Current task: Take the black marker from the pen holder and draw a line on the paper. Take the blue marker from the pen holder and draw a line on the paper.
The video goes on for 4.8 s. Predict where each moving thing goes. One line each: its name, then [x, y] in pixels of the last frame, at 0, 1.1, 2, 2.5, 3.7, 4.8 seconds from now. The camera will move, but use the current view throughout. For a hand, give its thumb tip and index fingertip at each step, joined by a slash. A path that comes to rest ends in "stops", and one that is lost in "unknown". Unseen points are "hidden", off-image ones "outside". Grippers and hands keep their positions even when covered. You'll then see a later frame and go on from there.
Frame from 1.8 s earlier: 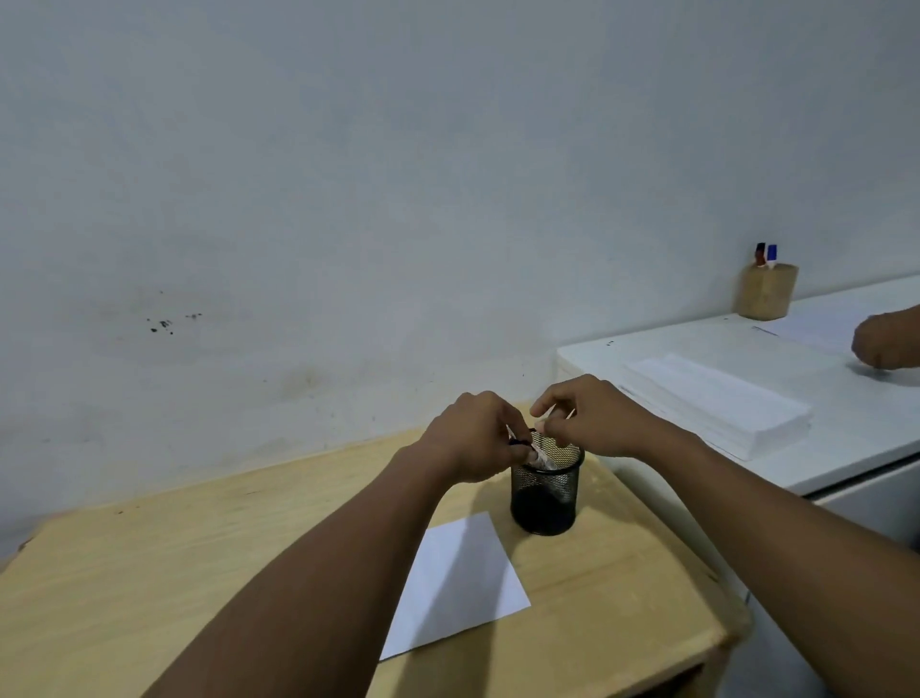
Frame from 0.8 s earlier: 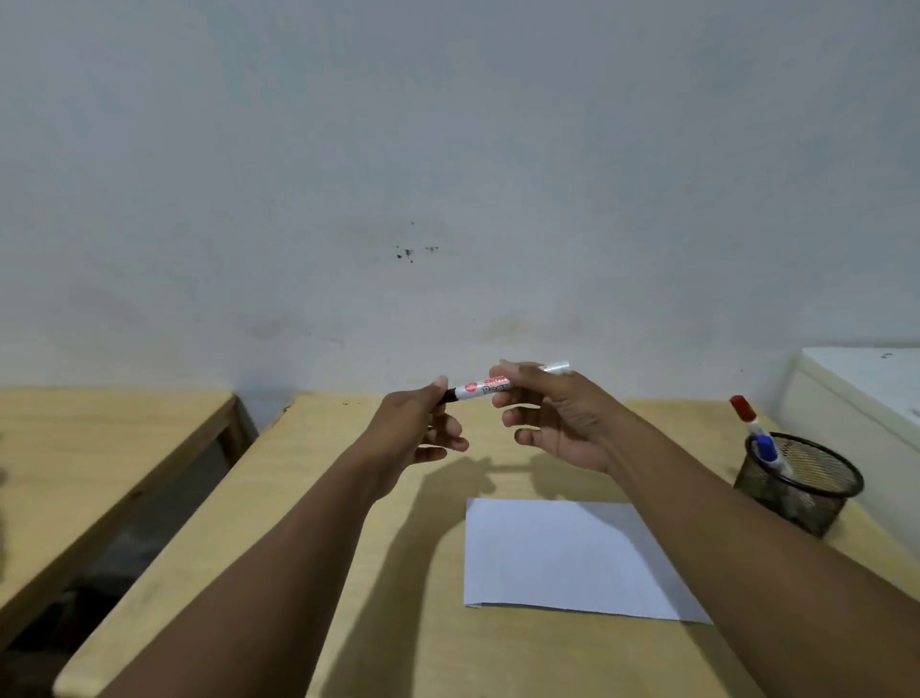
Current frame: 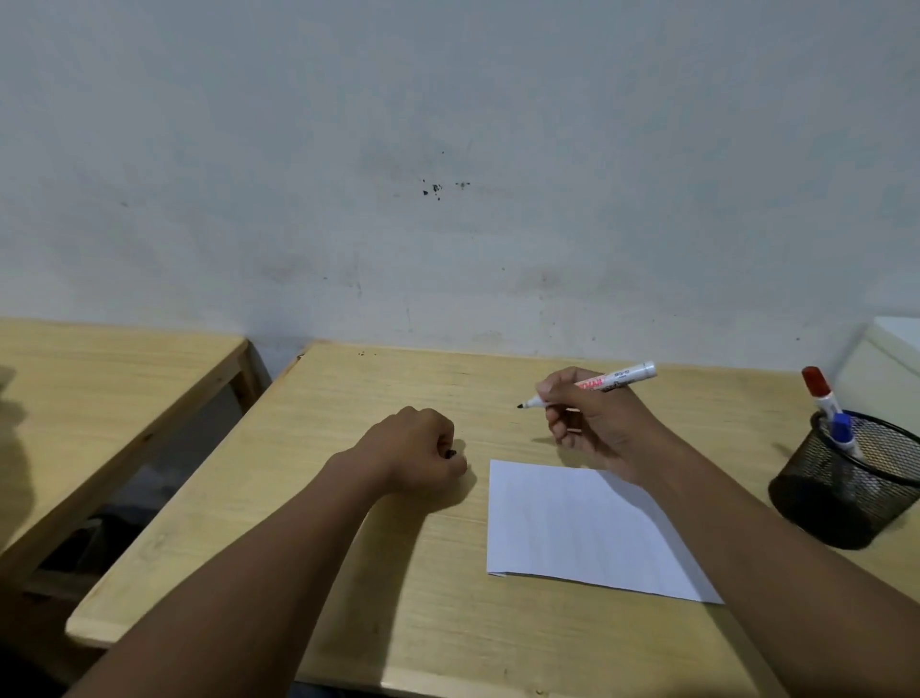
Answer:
black marker: [589, 386] [546, 435] [614, 352] [648, 358] [854, 467] [854, 467]
blue marker: [854, 462] [854, 462] [854, 462] [854, 462] [851, 459] [500, 356]
black marker cap: [450, 453] [459, 461] [515, 363] [576, 364] [836, 422] [836, 422]
blue marker cap: [842, 427] [842, 427] [842, 427] [842, 427] [832, 416] [443, 363]
left hand: [457, 456]/[434, 460] [510, 501]/[461, 448] [513, 352]/[518, 366] [578, 353]/[574, 370] [838, 443]/[828, 415] [441, 347]/[444, 382]
right hand: [538, 393]/[545, 394] [497, 448]/[512, 457] [586, 349]/[575, 359] [618, 348]/[608, 363] [919, 397]/[896, 406] [536, 329]/[477, 356]

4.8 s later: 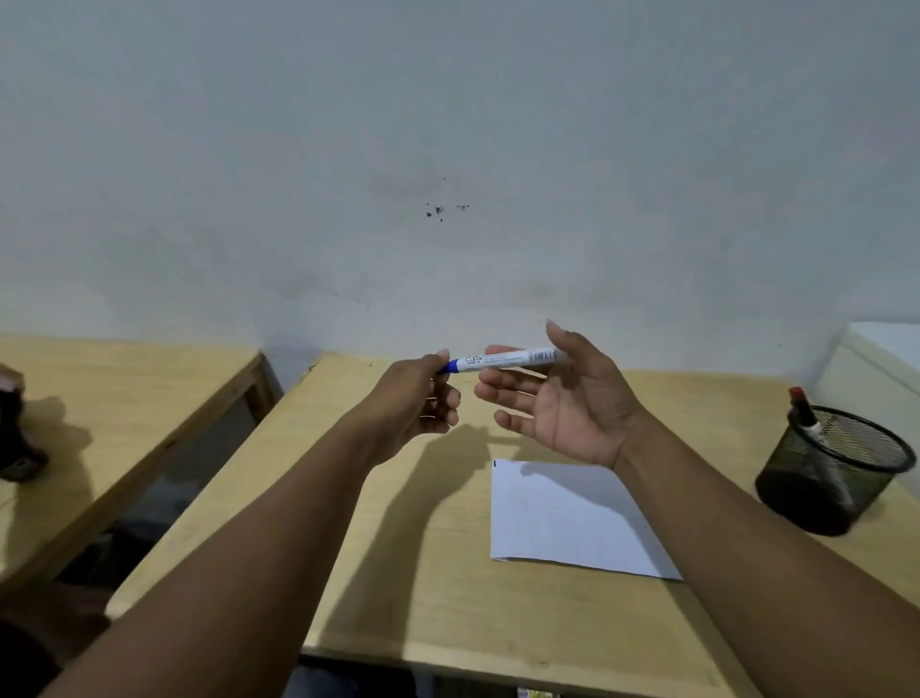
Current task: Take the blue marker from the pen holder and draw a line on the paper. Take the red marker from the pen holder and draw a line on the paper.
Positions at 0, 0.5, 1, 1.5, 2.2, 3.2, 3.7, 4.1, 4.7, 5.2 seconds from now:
blue marker: [500, 360] [554, 383] [558, 437] [550, 446] [694, 339] [810, 368] [828, 457] stops
red marker: [815, 436] [815, 436] [815, 436] [815, 436] [815, 436] [815, 436] [815, 436] [818, 438] [632, 342] [515, 369]
blue marker cap: [448, 367] [460, 450] [470, 468] [470, 467] [584, 357] [758, 340] [812, 418] stops
red marker cap: [796, 394] [796, 394] [796, 394] [796, 394] [796, 394] [796, 394] [796, 394] [709, 359] [584, 308] [459, 384]
left hand: [446, 353]/[449, 384] [467, 431]/[439, 457] [507, 489]/[464, 470] [509, 498]/[468, 471] [582, 358]/[579, 358] [761, 337]/[748, 338] [796, 376]/[807, 368] [800, 383]/[796, 397] [576, 288]/[576, 304] [458, 369]/[466, 393]
right hand: [532, 333]/[479, 360] [535, 374]/[515, 385] [521, 438]/[522, 447] [507, 454]/[515, 461] [674, 335]/[660, 342] [910, 344]/[907, 383] [869, 379]/[866, 391] [833, 358]/[825, 369] [612, 329]/[613, 334] [541, 322]/[484, 367]

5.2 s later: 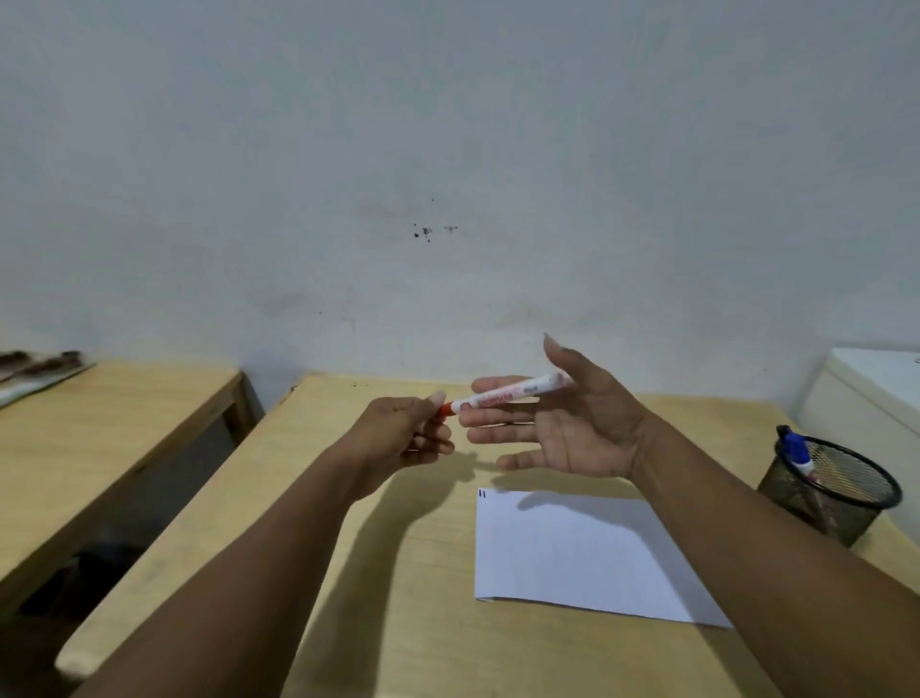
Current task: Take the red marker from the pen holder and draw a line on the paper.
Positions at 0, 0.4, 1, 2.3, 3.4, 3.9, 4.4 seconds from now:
red marker: [502, 394] [516, 412] [558, 447] [586, 401] [677, 378] [780, 399] [825, 455]
red marker cap: [444, 410] [464, 426] hidden [475, 440] [607, 394] [726, 373] [834, 421]
left hand: [443, 395]/[451, 420] [460, 400]/[450, 443] [468, 489]/[442, 488] [472, 453]/[463, 449] [605, 400]/[588, 402] [728, 372]/[710, 372] [818, 413]/[803, 396]
right hand: [527, 352]/[470, 395] [487, 398]/[495, 418] [515, 457]/[520, 464] [539, 399]/[542, 408] [639, 365]/[632, 387] [810, 394]/[823, 416] [855, 402]/[841, 411]

